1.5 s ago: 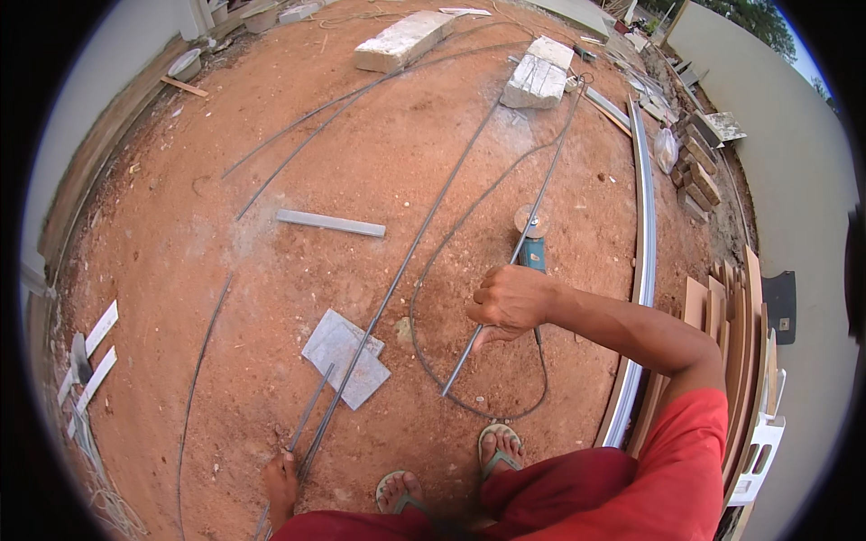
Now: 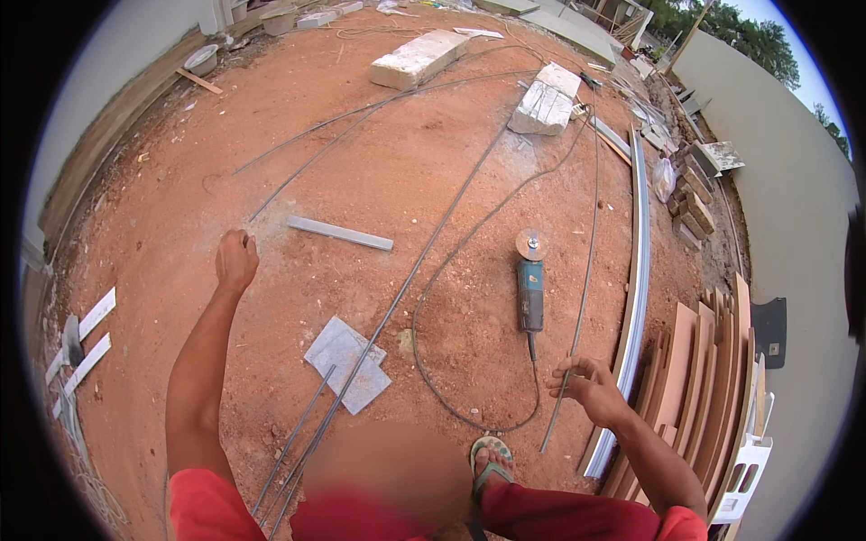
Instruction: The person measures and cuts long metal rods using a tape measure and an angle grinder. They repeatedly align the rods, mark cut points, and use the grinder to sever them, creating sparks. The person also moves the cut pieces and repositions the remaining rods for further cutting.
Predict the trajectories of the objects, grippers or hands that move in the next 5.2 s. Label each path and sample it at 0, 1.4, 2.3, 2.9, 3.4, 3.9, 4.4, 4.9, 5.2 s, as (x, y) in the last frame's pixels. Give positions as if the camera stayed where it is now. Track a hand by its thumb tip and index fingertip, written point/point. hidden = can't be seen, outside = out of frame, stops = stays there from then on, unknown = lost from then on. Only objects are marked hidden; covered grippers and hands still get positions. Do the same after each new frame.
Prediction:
bent U-shaped metal rod: (594, 216) (524, 134) (596, 148) (477, 36) (483, 46) (536, 38) (508, 27) outside hidden
left hand: (253, 240)/(246, 246) (375, 369)/(369, 376) (318, 234)/(309, 234) (309, 196)/(291, 185) (300, 177)/(279, 167) (343, 196)/(329, 201) (372, 206)/(365, 229) (316, 283)/(333, 293) (243, 305)/(258, 323)
right hand: (564, 378)/(563, 369) (452, 195)/(449, 203) (623, 271)/(623, 283) (610, 274)/(608, 286) (601, 273)/(598, 287) (564, 259)/(564, 277) (567, 268)/(563, 287) (601, 266)/(604, 286) (556, 213)/(564, 217)

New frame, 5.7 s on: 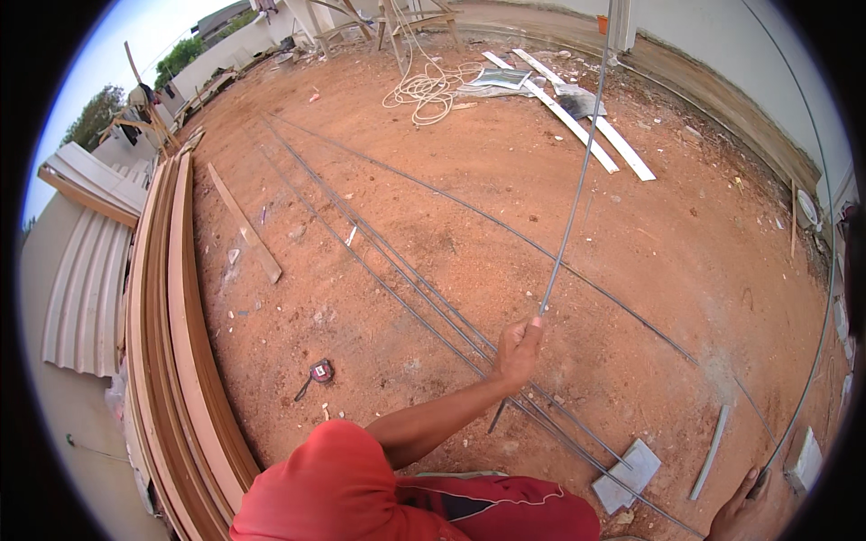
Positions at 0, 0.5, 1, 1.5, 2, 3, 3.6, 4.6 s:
bent U-shaped metal rod: (785, 61) (474, 73) (239, 312) (258, 178) (368, 249) stops
straight metal rod: (379, 280) (379, 280) (379, 280) (379, 280) (379, 280) (379, 280) (414, 293) (444, 345)
left hand: (539, 319)/(535, 345) (350, 347)/(358, 366) (276, 417)/(287, 427) (242, 422)/(238, 432) (401, 271)/(398, 257) (411, 289)/(401, 290) (400, 281)/(393, 281) (369, 277)/(371, 282)
right hand: (756, 469)/(756, 467) (586, 321)/(599, 326) (398, 343)/(412, 346) (375, 377)/(375, 350) (645, 429)/(647, 426) (632, 469)/(634, 468) (600, 482)/(607, 473) (590, 488)/(597, 483)

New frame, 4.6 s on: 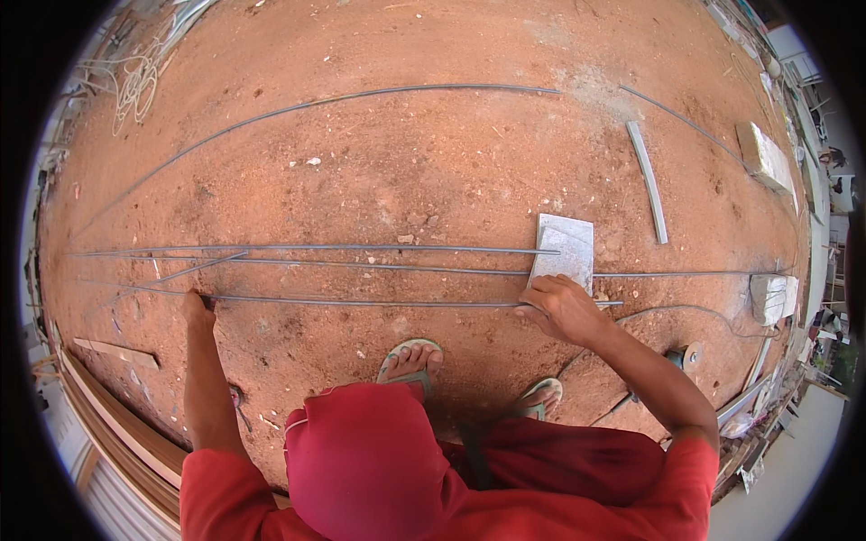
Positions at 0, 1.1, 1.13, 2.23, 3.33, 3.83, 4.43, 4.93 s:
straight metal rod: (250, 248) (250, 248) (250, 248) (250, 248) (273, 243) (269, 260) (264, 270) (266, 269)
straight metal rod: (250, 299) (272, 305) (272, 305) (287, 287) (226, 295) stops
gray square tile: (566, 245) (568, 246) (568, 247) (580, 244) (576, 240) (577, 211) (568, 201) (565, 215)
gray square tile: (544, 272) (541, 287) (542, 288) (569, 273) (579, 274) (608, 270) stops
left hand: (191, 288)/(196, 289) (460, 279)/(460, 268) (460, 279)/(461, 268) (456, 288)/(461, 275) (451, 248)/(448, 240) (438, 278)/(443, 261) (439, 286)/(441, 277) (447, 285)/(444, 278)
right hand: (521, 312)/(526, 298) (529, 311)/(535, 290) (529, 310)/(534, 290) (578, 279)/(588, 268) (574, 295)/(583, 278) (611, 260)/(626, 235) (566, 206)/(602, 185) (563, 214)/(599, 184)

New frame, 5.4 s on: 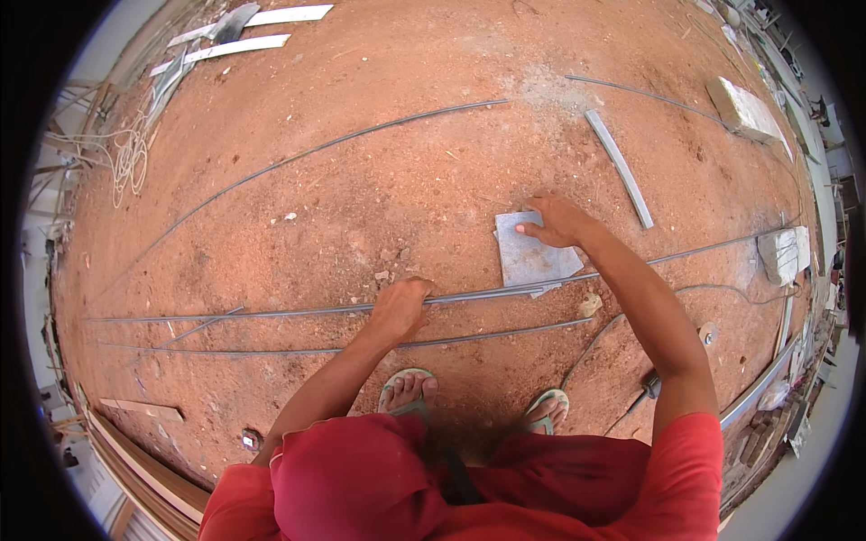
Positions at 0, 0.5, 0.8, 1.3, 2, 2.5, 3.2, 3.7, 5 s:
straight metal rod: (257, 314) (215, 320) (187, 337) (186, 329) (179, 331) (169, 341) (179, 325) (255, 323) (255, 323)
left hand: (423, 305)/(425, 296) (421, 291)/(426, 281) (404, 301)/(392, 293) (277, 306)/(269, 301) (245, 333)/(237, 317) (222, 313)/(226, 318) (264, 298)/(268, 303) (236, 471)/(244, 462) (88, 446)/(96, 449)
right hand: (518, 228)/(526, 203) (468, 285)/(465, 267) (451, 289)/(453, 285) (451, 267)/(450, 259) (448, 273)/(449, 264) (448, 279)/(445, 273) (451, 278)/(450, 274) (627, 275)/(625, 254) (148, 233)/(156, 255)

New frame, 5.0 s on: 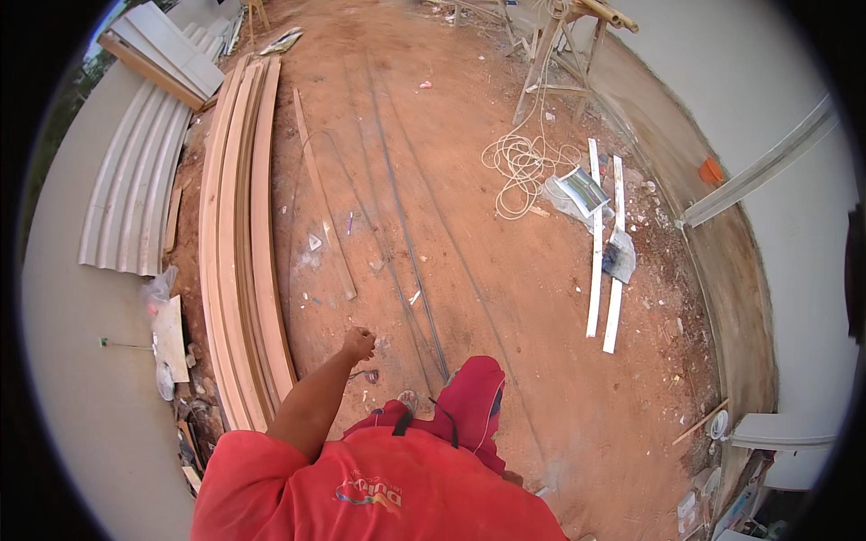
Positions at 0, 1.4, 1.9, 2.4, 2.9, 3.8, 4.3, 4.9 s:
straight metal rod: (402, 223) (402, 223) (402, 223) (402, 223) (402, 223) (402, 223) (402, 223) (363, 67)
left hand: (372, 337)/(373, 344) (375, 117)/(377, 122) (383, 111)/(384, 116) (375, 70)/(376, 74) (371, 49)/(372, 50) (373, 27)/(376, 28) (388, 26)/(390, 28) (374, 28)/(376, 29)
right hand: (500, 463)/(497, 467) (506, 190)/(508, 192) (478, 78)/(479, 79) (457, 57)/(459, 59) (465, 50)/(467, 52) (398, 6)/(400, 6) (378, 33)/(379, 34) (366, 52)/(365, 54)

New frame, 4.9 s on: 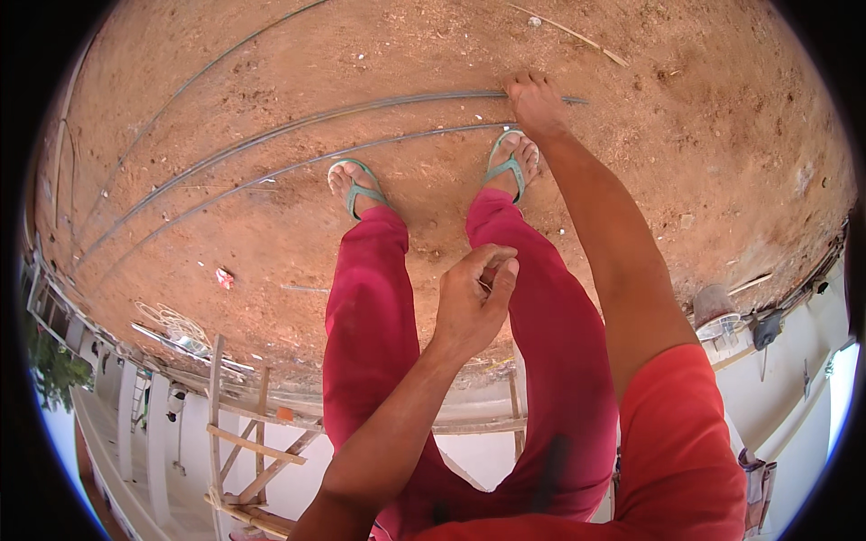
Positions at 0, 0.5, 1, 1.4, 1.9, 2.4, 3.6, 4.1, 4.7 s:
straight metal rod: (203, 165) (204, 161) (227, 150) (228, 147) (228, 146) (152, 177) stops
left hand: (515, 265)/(515, 256) (513, 264)/(514, 259) (513, 264)/(509, 261) (508, 261)/(509, 258) (507, 262)/(510, 260) (500, 271)/(502, 270) (164, 381)/(168, 376) (149, 371)/(151, 367) (92, 338)/(94, 330)
right hand: (520, 94)/(512, 85) (492, 101)/(484, 92) (440, 102)/(434, 95) (428, 103)/(426, 100) (421, 109)/(420, 107) (472, 122)/(461, 105) (37, 310)/(39, 267) unknown

